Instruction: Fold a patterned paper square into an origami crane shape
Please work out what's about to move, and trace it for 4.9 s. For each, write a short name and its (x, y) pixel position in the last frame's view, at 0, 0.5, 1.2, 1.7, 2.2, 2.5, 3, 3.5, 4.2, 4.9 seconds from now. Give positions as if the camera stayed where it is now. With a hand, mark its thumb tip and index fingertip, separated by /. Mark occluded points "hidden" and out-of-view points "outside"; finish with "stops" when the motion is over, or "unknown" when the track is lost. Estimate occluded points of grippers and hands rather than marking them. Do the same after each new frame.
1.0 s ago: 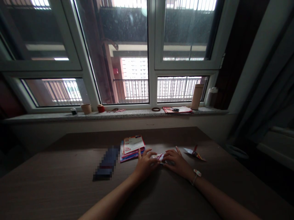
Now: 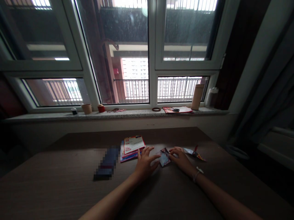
folded patterned origami paper: (164, 157) (162, 161) stops
left hand: (157, 163)/(160, 156) (158, 167)/(161, 164) (159, 167)/(160, 160) (159, 167)/(160, 158) (159, 168)/(160, 159) (161, 172)/(160, 160) (161, 173)/(160, 161) (161, 167)/(160, 161) stops
right hand: (169, 155)/(169, 157) (166, 161)/(163, 158) (171, 161)/(161, 160) (169, 160)/(163, 159) (166, 159)/(164, 159) stops

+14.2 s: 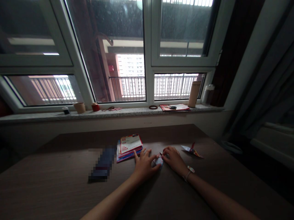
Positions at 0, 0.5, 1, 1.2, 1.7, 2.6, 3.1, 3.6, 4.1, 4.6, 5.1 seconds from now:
right hand: (163, 155)/(163, 157) (163, 155)/(163, 156) (164, 153)/(162, 154) (164, 154)/(161, 153) (163, 155)/(161, 154) (160, 159)/(161, 155) (160, 163)/(161, 155) (160, 165)/(161, 155) (161, 156)/(161, 156) (160, 163)/(161, 155) (162, 160)/(162, 156)

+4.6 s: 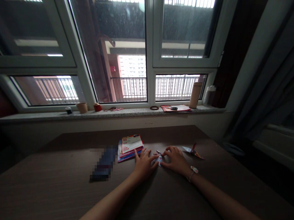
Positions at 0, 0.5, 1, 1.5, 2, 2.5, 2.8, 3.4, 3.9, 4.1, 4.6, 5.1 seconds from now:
right hand: (161, 164)/(162, 156) (163, 160)/(163, 157) (163, 164)/(163, 158) (162, 160)/(163, 157) (163, 156)/(164, 156) (164, 154)/(165, 154) (165, 154)/(165, 154) (164, 155)/(164, 156) (163, 163)/(164, 158) (162, 167)/(164, 158) (162, 169)/(164, 158) (162, 160)/(164, 158)

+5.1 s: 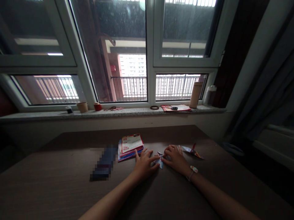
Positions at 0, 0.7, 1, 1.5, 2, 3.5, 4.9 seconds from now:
right hand: (162, 159)/(164, 158) (162, 167)/(164, 157) (163, 164)/(164, 158) (162, 162)/(164, 158) (164, 155)/(164, 155) (163, 157)/(162, 157) (164, 158)/(163, 161)

